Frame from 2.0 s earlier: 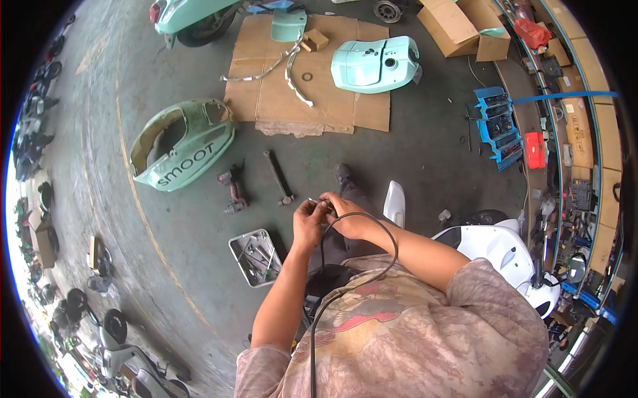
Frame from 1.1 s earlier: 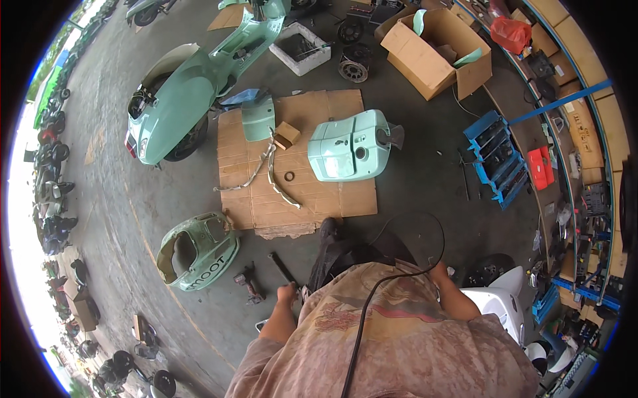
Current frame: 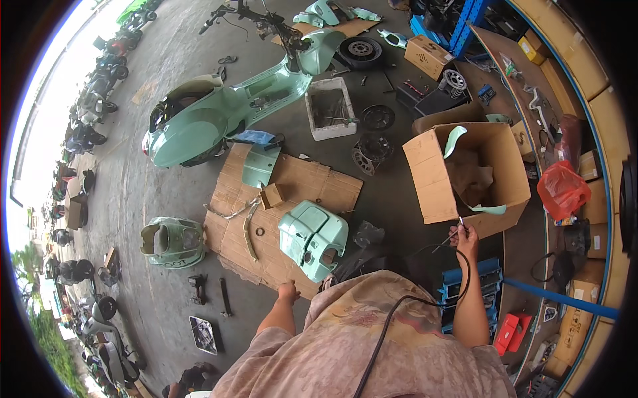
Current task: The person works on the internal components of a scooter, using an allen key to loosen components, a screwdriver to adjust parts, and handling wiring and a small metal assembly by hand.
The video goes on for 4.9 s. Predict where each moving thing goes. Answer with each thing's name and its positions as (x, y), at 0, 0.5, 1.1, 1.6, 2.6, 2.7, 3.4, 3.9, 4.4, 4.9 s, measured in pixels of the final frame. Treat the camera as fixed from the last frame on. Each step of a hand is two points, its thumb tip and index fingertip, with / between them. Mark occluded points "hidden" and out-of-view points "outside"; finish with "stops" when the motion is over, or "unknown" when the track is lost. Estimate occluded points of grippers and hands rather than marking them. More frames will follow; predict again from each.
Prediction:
silver L-shaped allen key: (449, 237) (422, 112) (275, 32) (273, 44) hidden hidden hidden hidden hidden (270, 53)
left hand: (294, 278)/(296, 281) (343, 126)/(340, 126) (264, 46)/(269, 47) (262, 44)/(261, 52) (266, 31)/(267, 32) (264, 31)/(266, 32) (266, 43)/(267, 45) (267, 46)/(270, 47) (264, 58)/(266, 61) (264, 54)/(263, 60)
right hand: (460, 225)/(457, 225) (442, 102)/(437, 102) (278, 21)/(278, 26) (283, 39)/(280, 44) (280, 31)/(278, 37) (279, 30)/(277, 36) (282, 40)/(278, 43) (284, 42)/(281, 44) (277, 41)/(278, 44) (279, 44)/(283, 47)

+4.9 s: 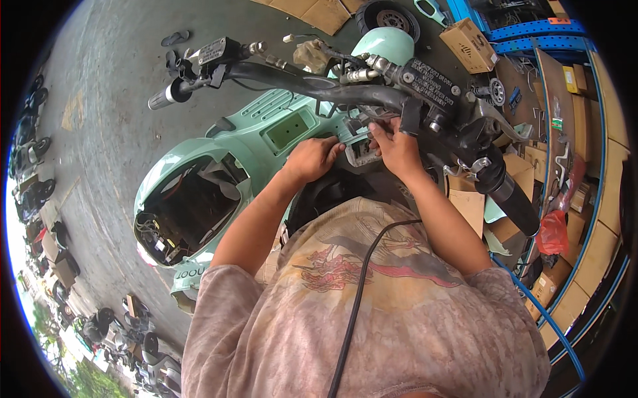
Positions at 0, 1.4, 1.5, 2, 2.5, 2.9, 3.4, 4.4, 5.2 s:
silver L-shaped allen key: (353, 140) (350, 131) (349, 129) (356, 122) (351, 126) hidden hidden hidden hidden
left hand: (343, 147)/(335, 149) (344, 137)/(339, 138) (344, 135)/(340, 134) (354, 130)/(353, 127) (345, 132)/(342, 128) (358, 124)/(358, 117) (366, 129)/(366, 111) (368, 113)/(358, 99) (357, 140)/(357, 122)
right hand: (372, 127)/(375, 129) (376, 120)/(372, 114) (376, 119)/(373, 113) (376, 124)/(379, 110) (375, 120)/(376, 111) (374, 119)/(380, 105) (375, 121)/(377, 113) (384, 114)/(373, 108) (371, 123)/(366, 125)

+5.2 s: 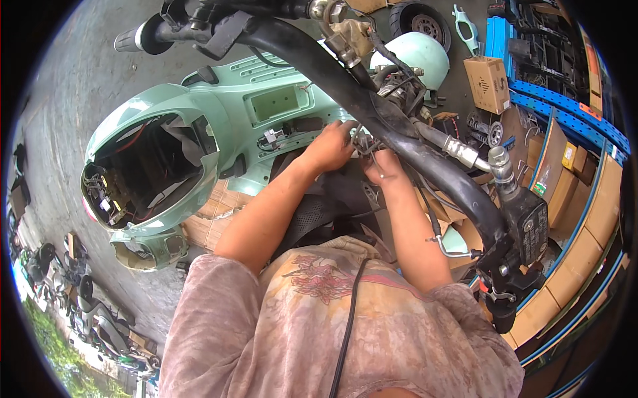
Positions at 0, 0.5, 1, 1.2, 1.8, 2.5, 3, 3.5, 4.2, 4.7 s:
silver L-shaped allen key: hidden (345, 135) (338, 151) (341, 158) (355, 156) (368, 115) (359, 118) (356, 112) (376, 107) (382, 112)
left hand: (352, 144)/(360, 124) (329, 135)/(328, 133) (317, 158)/(318, 163) (312, 165)/(316, 172) (335, 149)/(334, 155) (345, 120)/(339, 116) (335, 123)/(328, 120) (338, 117)/(330, 113) (367, 116)/(355, 109) (374, 122)/(364, 109)
right hand: (373, 131)/(366, 130) (373, 144)/(359, 140) (369, 141)/(366, 144) (372, 148)/(363, 145) (375, 159)/(365, 152) (385, 124)/(376, 108) (381, 126)/(371, 111) (377, 119)/(366, 107) (434, 126)/(433, 93) (443, 115)/(440, 83)

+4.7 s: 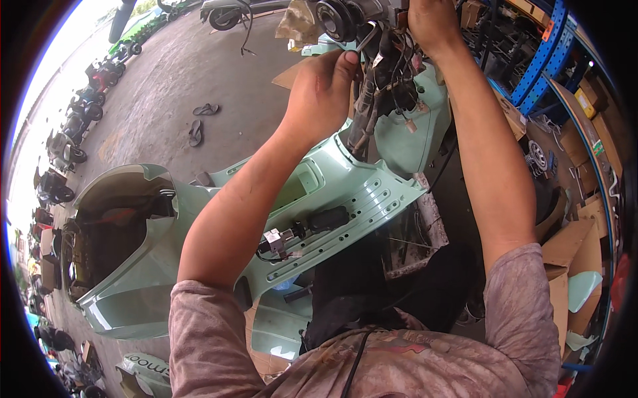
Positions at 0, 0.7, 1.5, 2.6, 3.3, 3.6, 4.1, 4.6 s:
silver L-shaped allen key: (363, 43) (377, 43) (381, 47) (416, 41) (425, 48) (427, 52) stops
left hand: (358, 51)/(352, 78) (382, 55)/(401, 62) (388, 66)/(395, 64) (371, 27)/(398, 40) (389, 33)/(413, 45) (386, 33)/(408, 49) (393, 35)/(417, 44) (394, 33)/(416, 43)
right hand: outside outside (399, 46)/(402, 49) (452, 64)/(449, 60) (434, 78)/(437, 78) (440, 101)/(430, 98) (462, 78)/(470, 58) (450, 70)/(448, 97)

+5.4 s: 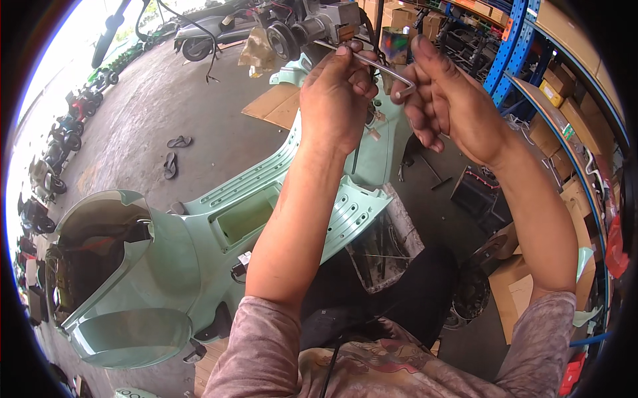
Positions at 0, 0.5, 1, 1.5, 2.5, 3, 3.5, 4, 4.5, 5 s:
silver L-shaped allen key: (373, 63) (370, 66) (369, 64) (369, 63) (359, 61) (360, 63) (370, 66) (371, 70) (370, 68) (367, 64)
left hand: (338, 51)/(355, 50) (338, 51)/(356, 48) (335, 50)/(354, 47) (334, 47)/(355, 46) (299, 47)/(311, 48) (308, 43)/(315, 44) (312, 43)/(324, 41) (338, 47)/(354, 47) (339, 47)/(355, 47) (338, 52)/(354, 49)
right hand: (399, 78)/(400, 96) (406, 77)/(390, 41) (386, 88)/(400, 113) (396, 79)/(400, 68) (399, 83)/(409, 100) (388, 77)/(404, 100) (388, 72)/(395, 90) (405, 61)/(411, 120) (406, 92)/(398, 82) (398, 98)/(403, 120)

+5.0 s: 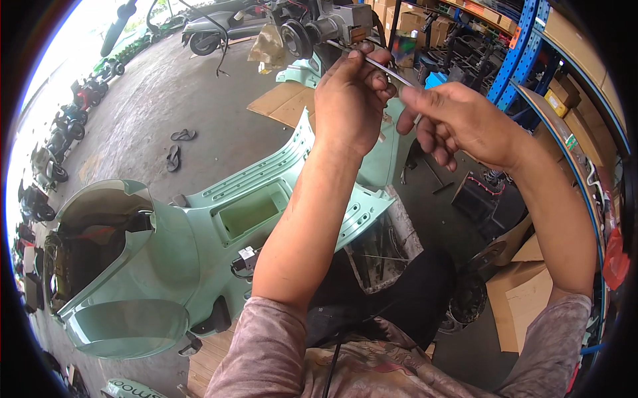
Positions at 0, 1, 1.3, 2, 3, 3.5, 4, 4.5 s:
silver L-shaped allen key: (379, 66) (367, 69) (374, 84) (380, 14) outside (393, 13) (399, 10) (352, 1)
left hand: (350, 53)/(366, 51) (310, 46)/(328, 47) (308, 41)/(324, 47) (353, 38)/(381, 44) (375, 0)/(395, 17) (387, 5)/(404, 20) (372, 2)/(396, 6) outside/(397, 6)
right hand: (408, 101)/(411, 123) (385, 93)/(401, 108) (392, 108)/(409, 116) (418, 26)/(410, 50) (397, 4)/outside (421, 9)/(442, 11) (422, 36)/(441, 57) (421, 41)/(408, 12)

